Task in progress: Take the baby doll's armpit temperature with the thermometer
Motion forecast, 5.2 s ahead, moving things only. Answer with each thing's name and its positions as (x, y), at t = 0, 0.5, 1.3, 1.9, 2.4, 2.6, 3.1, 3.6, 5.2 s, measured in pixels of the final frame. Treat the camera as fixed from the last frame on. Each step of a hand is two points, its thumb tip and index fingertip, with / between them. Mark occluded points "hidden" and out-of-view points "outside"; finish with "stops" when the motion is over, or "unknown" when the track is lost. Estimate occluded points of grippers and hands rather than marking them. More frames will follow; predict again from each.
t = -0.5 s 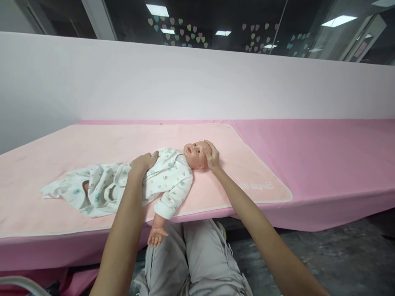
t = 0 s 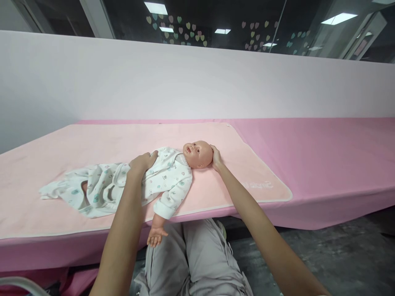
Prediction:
left hand: (156, 152)/(151, 156) (156, 152)/(150, 156) (156, 152)/(150, 156) (157, 152)/(151, 157) (157, 152)/(151, 157) (156, 152)/(150, 157) (157, 152)/(151, 156) (157, 152)/(151, 157) (159, 151)/(161, 150)
right hand: (210, 144)/(200, 146) (214, 143)/(213, 140) (210, 144)/(203, 147) (201, 143)/(199, 142) (204, 142)/(201, 143) (204, 141)/(201, 142) (210, 144)/(204, 142) (210, 142)/(205, 143) unknown

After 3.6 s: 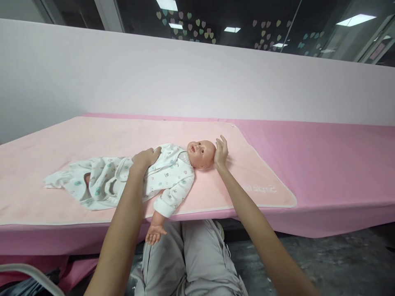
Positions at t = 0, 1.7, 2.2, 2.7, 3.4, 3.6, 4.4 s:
glass thermometer with blue end: hidden hidden hidden hidden (180, 145) (176, 139) (164, 145)
left hand: (160, 149)/(154, 153) (163, 148)/(165, 148) (161, 147)/(164, 149) (162, 147)/(163, 148) (165, 149)/(172, 154) (167, 154)/(172, 148) (147, 145)/(147, 142)

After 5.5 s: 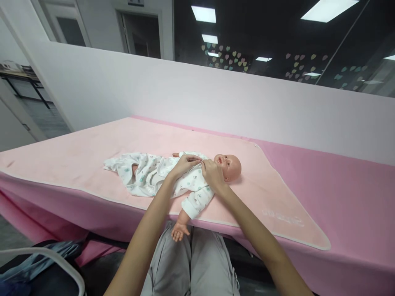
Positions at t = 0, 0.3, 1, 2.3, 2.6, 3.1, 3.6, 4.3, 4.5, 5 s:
glass thermometer with blue end: (219, 181) (224, 188) stops
left hand: (202, 162)/(203, 161) (202, 162)/(203, 160) (205, 169)/(206, 163) (204, 165)/(204, 164) (205, 167)/(204, 164) (206, 167)/(204, 164) (203, 167)/(205, 164) (204, 166)/(205, 164) (195, 162)/(197, 163) (186, 172)/(189, 169)
right hand: (204, 164)/(203, 166) (206, 168)/(201, 164) (206, 167)/(203, 163) (207, 167)/(202, 162) (207, 167)/(202, 163) (207, 167)/(202, 163) (206, 169)/(201, 164) (206, 167)/(201, 163) (201, 169)/(196, 165) (191, 172)/(190, 172)

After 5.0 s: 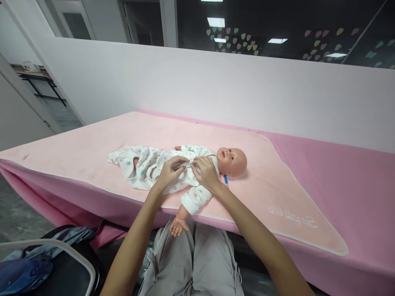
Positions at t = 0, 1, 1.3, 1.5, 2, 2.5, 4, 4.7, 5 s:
left hand: (186, 166)/(189, 162) (186, 167)/(190, 163) (187, 166)/(190, 164) (189, 167)/(191, 164) (189, 167)/(191, 163) (187, 166)/(189, 165) (188, 166)/(191, 165) (173, 169)/(175, 164) (174, 171)/(178, 166)
right hand: (192, 166)/(191, 166) (195, 166)/(192, 167) (194, 165)/(192, 167) (194, 165)/(192, 166) (192, 165)/(191, 166) (193, 165)/(191, 166) (193, 165)/(192, 164) (178, 167)/(177, 167) (179, 167)/(179, 168)

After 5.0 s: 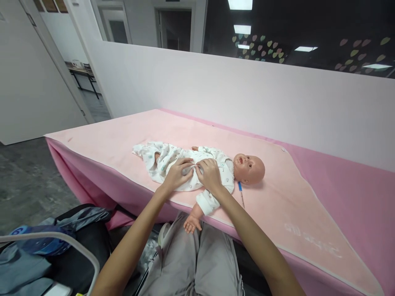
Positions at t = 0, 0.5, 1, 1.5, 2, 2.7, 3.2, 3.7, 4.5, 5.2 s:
glass thermometer with blue end: (241, 195) (241, 195) (241, 195) (244, 196) (255, 194) (241, 186) (258, 186) (288, 186) (245, 175) (258, 174)
right hand: (197, 166)/(196, 167) (197, 164)/(197, 166) (204, 169)/(200, 166) (247, 209)/(245, 211) (263, 189)/(259, 194) (240, 176)/(239, 188) (231, 168)/(242, 180) (251, 169)/(252, 188) (237, 167)/(242, 177) (247, 165)/(250, 179)

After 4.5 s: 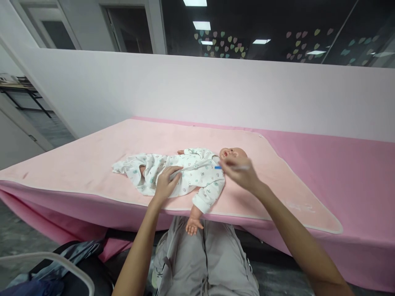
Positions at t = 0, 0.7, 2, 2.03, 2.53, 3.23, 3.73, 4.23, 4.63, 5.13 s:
glass thermometer with blue end: (231, 168) (241, 164) (227, 169) (227, 169) (224, 172) (240, 168) (245, 163) (233, 167) (228, 182) (235, 168)
right hand: (223, 162)/(229, 169) (231, 158)/(236, 169) (226, 152)/(229, 167) (224, 153)/(227, 167) (216, 163)/(222, 172) (237, 158)/(238, 166) (228, 161)/(229, 169) (229, 155)/(231, 167) (223, 172)/(227, 181) (235, 161)/(232, 168)

